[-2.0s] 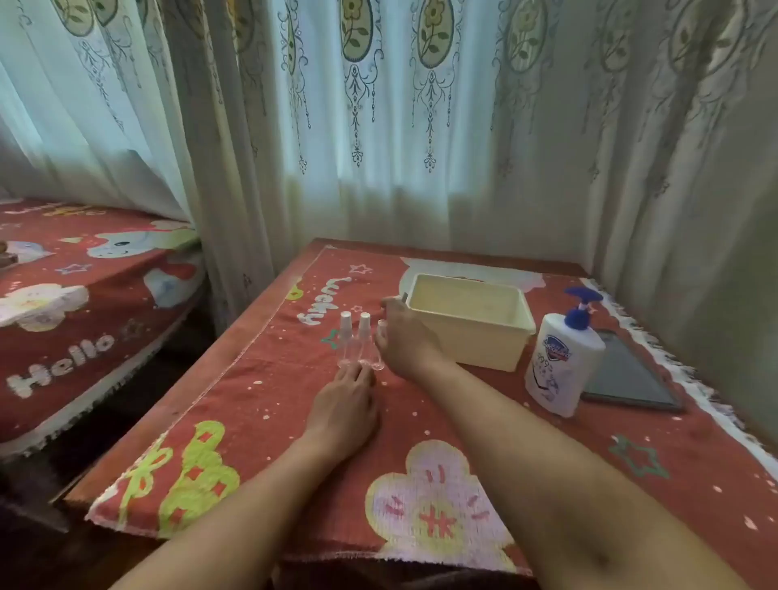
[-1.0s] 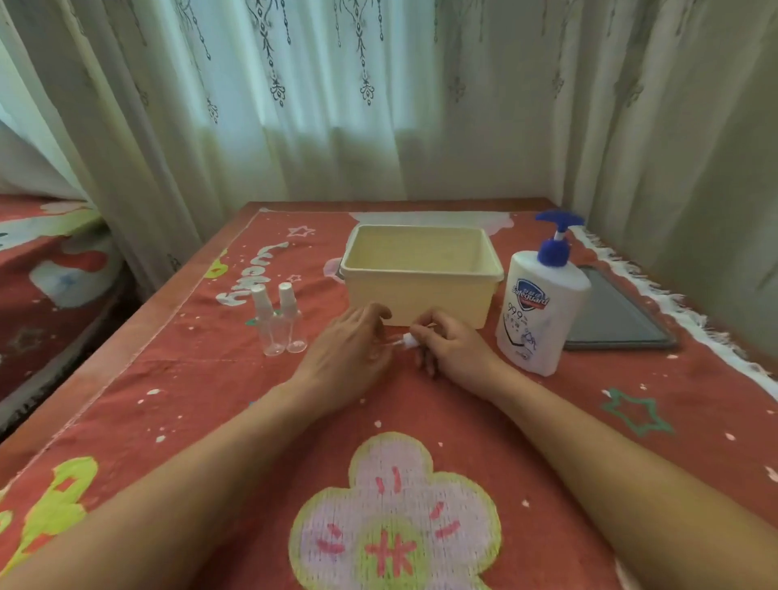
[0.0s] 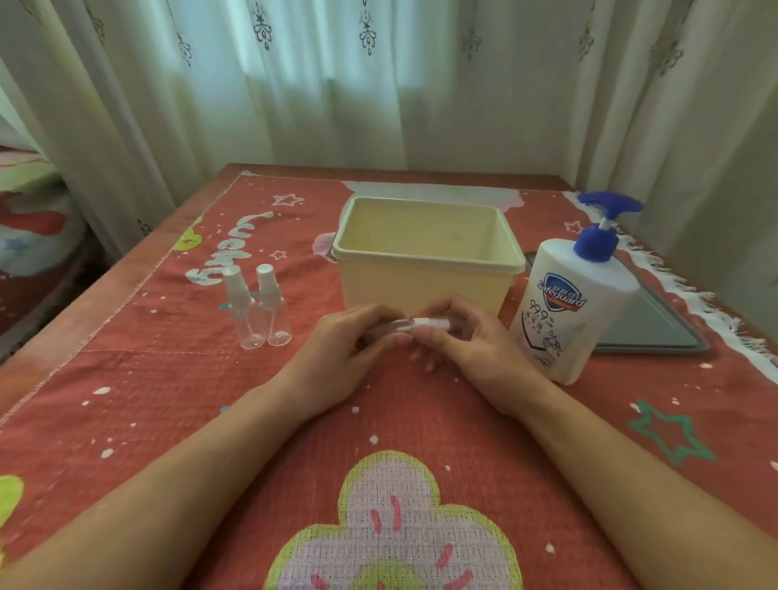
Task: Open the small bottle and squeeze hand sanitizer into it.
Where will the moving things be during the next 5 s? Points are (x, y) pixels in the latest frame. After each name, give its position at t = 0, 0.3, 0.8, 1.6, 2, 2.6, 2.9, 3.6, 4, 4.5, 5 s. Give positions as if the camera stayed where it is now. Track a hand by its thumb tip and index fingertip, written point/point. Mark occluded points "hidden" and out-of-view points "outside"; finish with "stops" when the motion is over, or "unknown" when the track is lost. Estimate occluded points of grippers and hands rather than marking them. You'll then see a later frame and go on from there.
small clear plastic bottle: (382, 331) (383, 333) (382, 331) (386, 332) (366, 314) (362, 308) (362, 307) (390, 302) (430, 252) (462, 234) (471, 228)
white spray cap with dip tube: (429, 325) (420, 330) (428, 326) (421, 331) (433, 324) (427, 336) (452, 333) (452, 333) (452, 333) (452, 333) hidden
white hand sanitizer bottle with blue pump: (573, 307) (573, 307) (573, 307) (573, 307) (573, 307) (573, 307) (573, 307) (538, 310) (500, 311) (496, 318) (493, 318)
left hand: (405, 336)/(403, 321) (403, 339)/(402, 323) (402, 336)/(402, 322) (402, 339)/(402, 323) (385, 317)/(383, 304) (380, 308)/(376, 298) (380, 310)/(378, 298) (405, 306)/(406, 292) (451, 249)/(450, 239) (486, 222)/(491, 217) (497, 218)/(500, 213)
right hand: (416, 329)/(415, 321) (420, 320)/(415, 334) (417, 327)/(412, 318) (418, 321)/(413, 330) (425, 328)/(427, 319) (418, 338)/(412, 319) (464, 264)/(456, 231) (566, 208)/(555, 186) (526, 180)/(503, 200) (491, 235)/(514, 184) (494, 239)/(521, 182)

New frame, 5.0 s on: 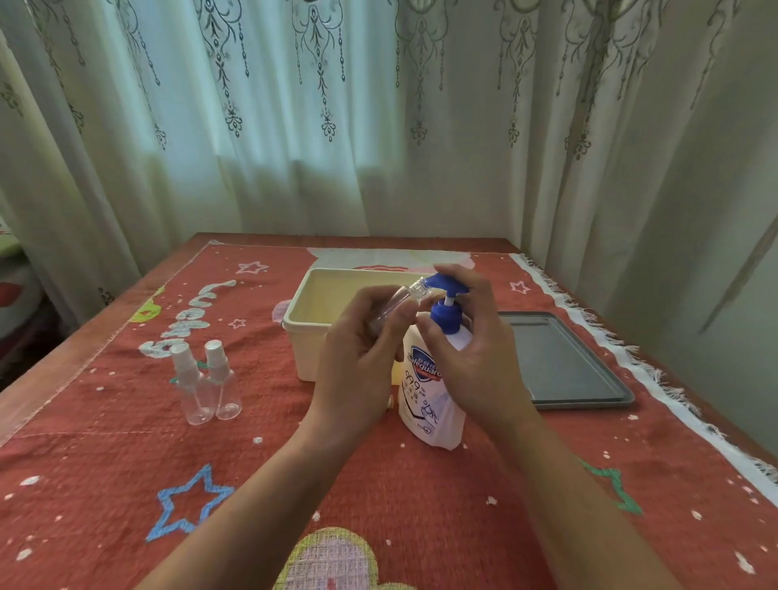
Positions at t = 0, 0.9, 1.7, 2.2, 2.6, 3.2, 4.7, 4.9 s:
left hand: (414, 301)/(419, 295) (414, 307)/(421, 300) (417, 308)/(423, 302) (418, 311)/(424, 306) (417, 314)/(423, 309) (417, 311)/(424, 307) (419, 313)/(424, 310) (419, 309)/(424, 303)

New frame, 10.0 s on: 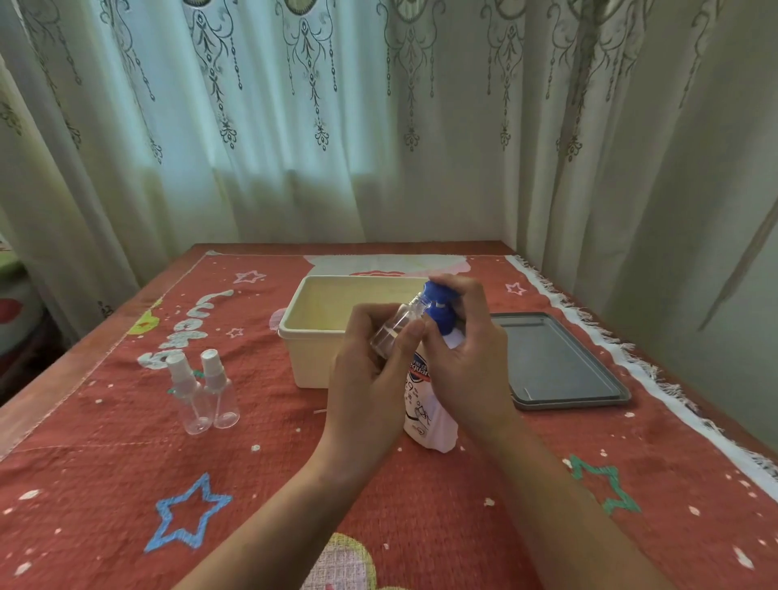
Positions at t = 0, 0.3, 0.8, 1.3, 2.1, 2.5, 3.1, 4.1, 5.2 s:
small clear plastic bottle: (394, 328) (392, 323) (393, 329) (393, 329) (394, 329) (395, 330) (392, 322) (395, 324) (384, 307)
white hand sanitizer bottle with blue pump: (427, 388) (428, 386) (427, 387) (427, 388) (427, 389) (428, 388) (427, 387) (429, 387) (460, 373)
left hand: (419, 319)/(413, 316) (421, 315)/(413, 311) (418, 319)/(413, 316) (417, 319)/(412, 316) (418, 320)/(411, 317) (422, 320)/(413, 315) (419, 314)/(412, 307) (420, 316)/(413, 311) (399, 310)/(386, 297)
right hand: (420, 312)/(433, 278) (420, 312)/(434, 273) (417, 310)/(433, 279) (417, 311)/(431, 278) (419, 311)/(431, 278) (418, 311)/(433, 279) (418, 312)/(435, 270) (417, 313)/(433, 274) (448, 301)/(476, 256)

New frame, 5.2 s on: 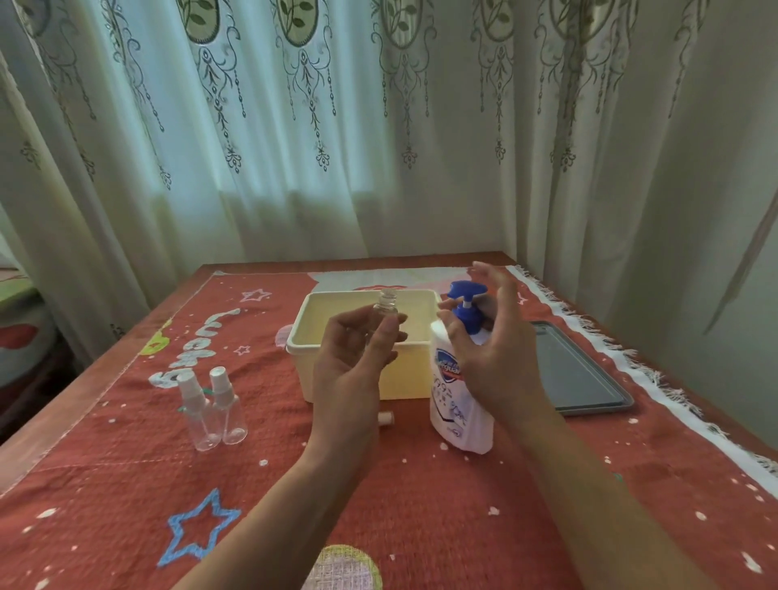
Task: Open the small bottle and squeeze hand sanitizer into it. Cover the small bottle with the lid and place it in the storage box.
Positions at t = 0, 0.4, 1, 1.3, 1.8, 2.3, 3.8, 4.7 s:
small clear plastic bottle: (383, 321) (343, 347) (313, 392) (314, 396) (318, 401) (328, 408) (348, 431) (346, 427)
white spray cap with dip tube: (385, 418) (385, 418) (385, 418) (377, 420) (379, 402) (420, 353) (373, 391) (359, 384)
white hand sanitizer bottle with blue pump: (461, 383) (480, 378) stops
left hand: (397, 324)/(385, 312) (357, 352)/(342, 336) (320, 396)/(307, 380) (320, 399)/(307, 384) (326, 405)/(314, 387) (332, 416)/(328, 394) (353, 433)/(356, 411) (349, 426)/(352, 408)
right hand: (445, 313)/(470, 269) (469, 311)/(510, 254) (367, 386)/(361, 370) (358, 420)/(350, 390) (364, 402)/(366, 395) (402, 347)/(402, 352) (338, 400)/(371, 405) (345, 394)/(342, 377)

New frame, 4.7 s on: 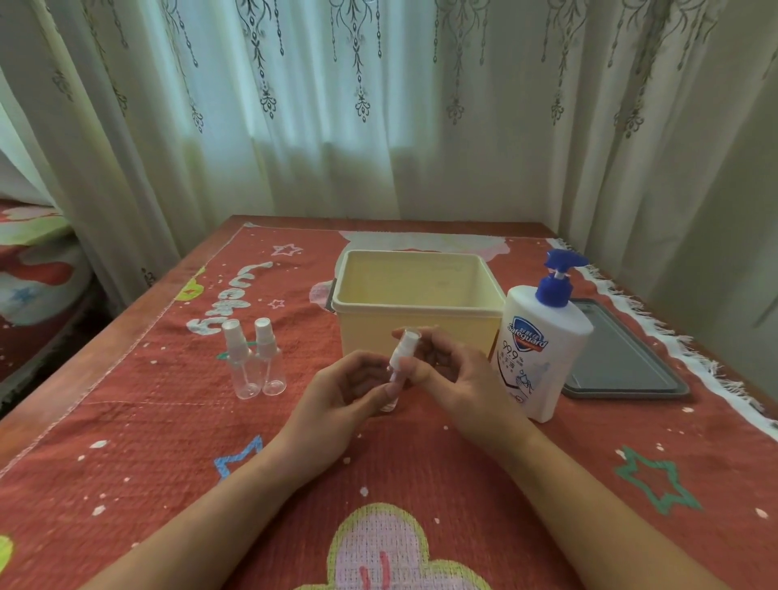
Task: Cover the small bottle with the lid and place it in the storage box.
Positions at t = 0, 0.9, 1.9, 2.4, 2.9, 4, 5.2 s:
small clear plastic bottle: (393, 389) (393, 391) (396, 402) (397, 402) (394, 399) (385, 370) (376, 265)
white spray cap with dip tube: (405, 348) (403, 349) (411, 360) (413, 361) (406, 357) (419, 350) (385, 222)
left hand: (396, 389)/(399, 371) (395, 389)/(398, 370) (402, 398)/(404, 383) (406, 400)/(405, 384) (400, 396)/(402, 379) (400, 372)/(402, 359) (375, 373)/(381, 357)
right hand: (398, 357)/(393, 339) (395, 359)/(399, 350) (391, 372)/(418, 376) (391, 372)/(412, 370) (399, 365)/(402, 362) (415, 338)/(406, 352) (376, 239)/(380, 242)

